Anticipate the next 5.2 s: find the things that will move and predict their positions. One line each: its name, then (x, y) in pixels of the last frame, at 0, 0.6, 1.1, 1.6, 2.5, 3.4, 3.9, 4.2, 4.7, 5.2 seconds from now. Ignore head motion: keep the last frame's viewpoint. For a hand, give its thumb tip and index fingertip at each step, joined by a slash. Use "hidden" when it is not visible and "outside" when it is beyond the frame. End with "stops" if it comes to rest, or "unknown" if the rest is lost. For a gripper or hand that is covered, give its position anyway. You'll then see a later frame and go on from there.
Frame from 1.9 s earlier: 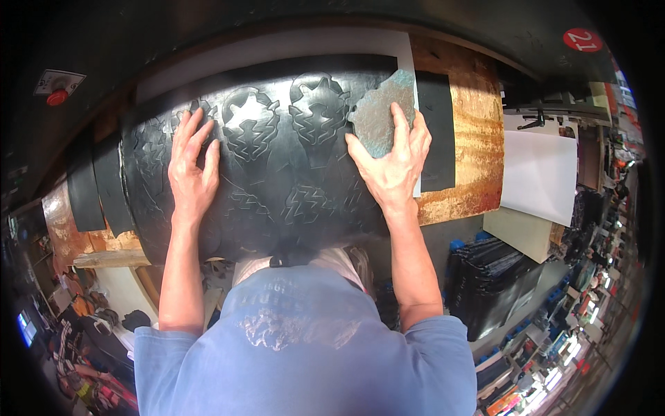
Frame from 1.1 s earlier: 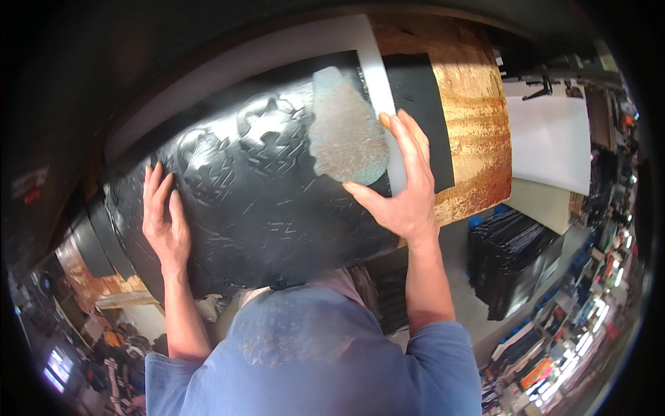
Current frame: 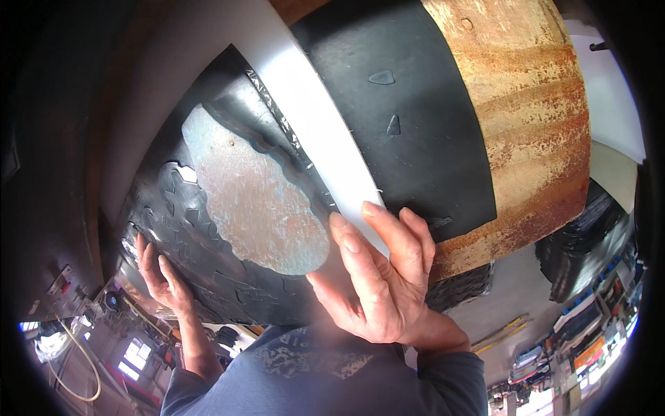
rusty sole-shaped metal cutting die: (256, 198) (258, 196) (319, 164) (347, 154) (272, 174) hidden hidden hidden (303, 249) (360, 216)
embossed black rubber sheet: (192, 234) (192, 234) (192, 234) (192, 234) (221, 255) (232, 324) (232, 324) (225, 276) (244, 262) (279, 231)
worn wooden sliding press table: (530, 135) (530, 135) (530, 135) (530, 135) (524, 164) (525, 315) (525, 315) (529, 282) (433, 362) (398, 290)
left hand: (159, 256)/(149, 242) (161, 257)/(150, 241) (170, 252)/(156, 238) (171, 254)/(159, 238) (193, 296)/(182, 290) (243, 293)/(240, 295) (235, 292)/(230, 289) (244, 294)/(237, 290) (304, 324)/(301, 321) (260, 326)/(258, 325)
right hand: (320, 265)/(336, 227) (319, 266)/(342, 215) (336, 252)/(361, 190) (340, 244)/(370, 185) (325, 217)/(341, 163) (384, 224)/(389, 211) (375, 198)/(370, 176) (388, 199)/(384, 175) (314, 234)/(325, 185) (361, 250)/(394, 170)

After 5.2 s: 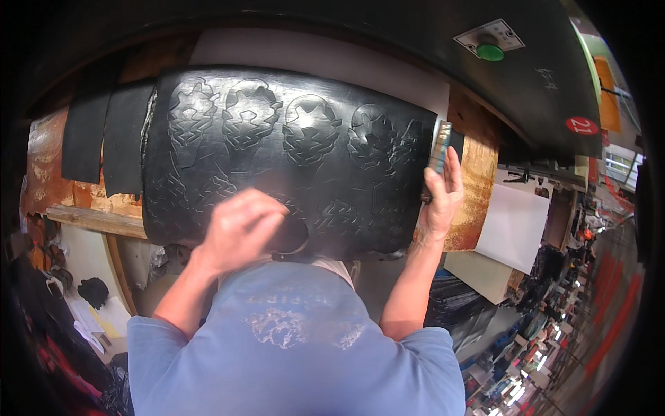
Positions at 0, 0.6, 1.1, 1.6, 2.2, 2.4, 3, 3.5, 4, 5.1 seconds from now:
rusty sole-shaped metal cutting die: (439, 151) (455, 154) (454, 184) stops
embossed black rubber sheet: (291, 166) (291, 166) (285, 136) (279, 143) (268, 138) (277, 139) (281, 151) (280, 152) (281, 151) (288, 161)
stack of black rubber sole cutouts: hidden hidden (169, 198) (168, 194) (245, 195) (225, 190) (219, 227) (280, 213) (279, 221) (333, 217)
left hand: (273, 216)/(278, 211) (137, 191)/(125, 178) (150, 178)/(162, 172) (153, 156)/(167, 156) (185, 190)/(187, 172) (191, 193)/(196, 184) (194, 204)/(197, 180) (249, 204)/(254, 204) (256, 209)/(265, 202) (310, 210)/(304, 214)
right hand: (424, 169)/(443, 149) (436, 165)/(451, 157) (192, 198)/(184, 160) (169, 200)/(175, 184) (246, 190)/(244, 167) (226, 193)/(229, 168) (225, 235)/(224, 220) (290, 222)/(290, 196) (283, 233)/(289, 204) (334, 226)/(348, 195)

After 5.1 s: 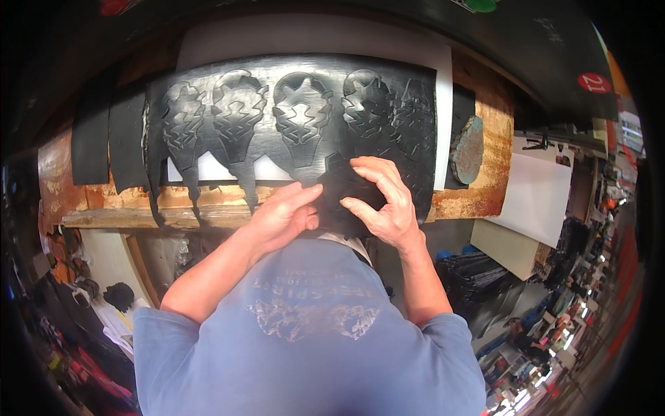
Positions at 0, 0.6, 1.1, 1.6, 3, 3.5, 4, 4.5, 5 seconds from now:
embossed black rubber sheet: (291, 140) (291, 133) (290, 133) (290, 127) (273, 113) (310, 124) (279, 119) stops
stack of black rubber sole cutouts: (341, 192) (357, 218) (404, 193) (400, 189) (418, 123) (413, 122) (414, 133) (463, 153) (328, 161)
left hand: (318, 188)/(312, 192) (307, 190)/(325, 185) (334, 186)/(344, 187) (365, 193)/(372, 190) (392, 78)/(389, 54) (402, 77)/(402, 80) (391, 69)/(396, 57) (407, 113)/(413, 80) (320, 157)/(323, 139)
right hand: (344, 202)/(355, 168) (356, 233)/(364, 211) (401, 198)/(415, 182) (397, 188)/(405, 158) (409, 116)/(411, 97) (402, 120)/(416, 94) (409, 128)/(422, 110) (466, 142)/(495, 124) (381, 171)/(394, 107)

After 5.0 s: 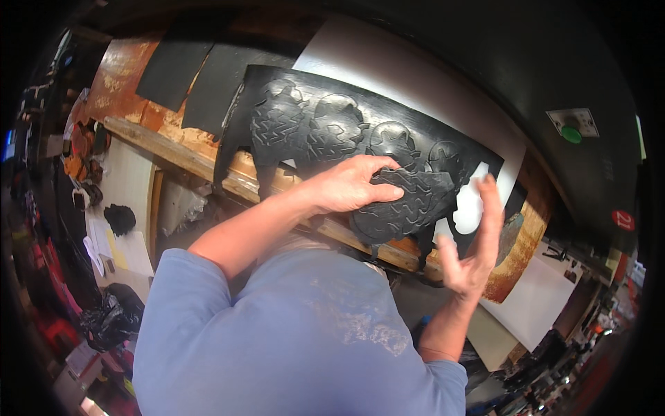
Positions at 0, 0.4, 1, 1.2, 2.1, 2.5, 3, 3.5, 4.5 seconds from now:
embossed black rubber sheet: (359, 144) (359, 144) (293, 113) (275, 116) (256, 147) (256, 147) (279, 150) (303, 145) (319, 150)
stack of black rubber sole cutouts: (403, 203) (354, 204) (299, 91) (293, 90) (359, 100) (373, 111) (351, 105) (368, 115) (364, 106)
left hand: (401, 196)/(403, 181) (356, 169)/(367, 173) (248, 110)/(259, 108) (246, 106)/(262, 107) (229, 98)/(231, 83) (312, 148)/(305, 117) (312, 113)/(328, 111) (321, 123)/(332, 113) (335, 103)/(349, 104)
right hand: (444, 231)/(481, 188) (389, 218)/(375, 186) (302, 114)/(313, 91) (287, 117)/(303, 92) (363, 91)/(363, 91) (369, 132)/(381, 117) (328, 131)/(368, 105) (354, 139)/(379, 108) (338, 114)/(378, 97)

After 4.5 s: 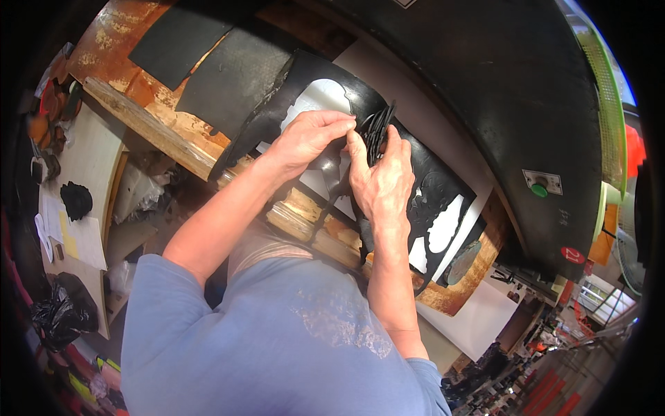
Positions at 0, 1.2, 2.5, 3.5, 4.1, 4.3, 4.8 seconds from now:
embossed black rubber sheet: (338, 172) (368, 187) (368, 187) (368, 187) (368, 195) stops
stack of black rubber sole cutouts: (376, 135) (406, 151) (449, 193) (440, 190) (412, 196) (413, 194) (400, 190)
left hand: (351, 126)/(359, 128) (332, 114)/(335, 98) (360, 190)/(368, 154) (377, 169)/(370, 151) (374, 171)/(368, 174) (380, 170)/(380, 183) (385, 171)/(389, 187)
right hand: (354, 138)/(388, 128) (390, 157)/(393, 152) (462, 191)/(460, 181) (426, 202)/(440, 194) (407, 209)/(426, 191) (404, 205)/(424, 188) (379, 200)/(419, 184)

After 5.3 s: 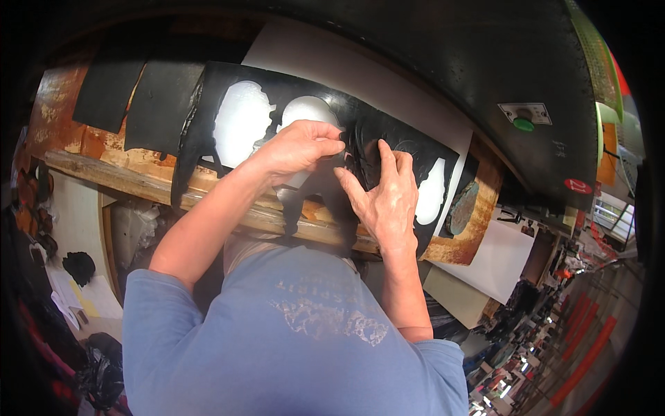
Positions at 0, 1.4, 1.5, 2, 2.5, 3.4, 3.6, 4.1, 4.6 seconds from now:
embossed black rubber sheet: (327, 177) (339, 181) (339, 182) (295, 130) (338, 126) (333, 132) (332, 134) (334, 135) (339, 136)
stack of black rubber sole cutouts: (367, 154) (389, 147) (391, 146) (404, 146) (415, 176) (436, 164) (429, 157) (421, 151) (425, 152)
left hand: (340, 145)/(345, 148) (365, 145)/(377, 147) (368, 146)/(381, 146) (368, 152)/(374, 151) (354, 163)/(358, 146) (389, 156)/(370, 148) (388, 157)/(380, 152) (381, 145)/(390, 151) (401, 145)/(400, 151)
right hand: (349, 172)/(382, 144) (370, 161)/(405, 127) (376, 157)/(406, 126) (396, 150)/(409, 129) (430, 166)/(430, 151) (430, 168)/(448, 148) (423, 162)/(443, 142) (408, 157)/(434, 139) (413, 154)/(437, 143)

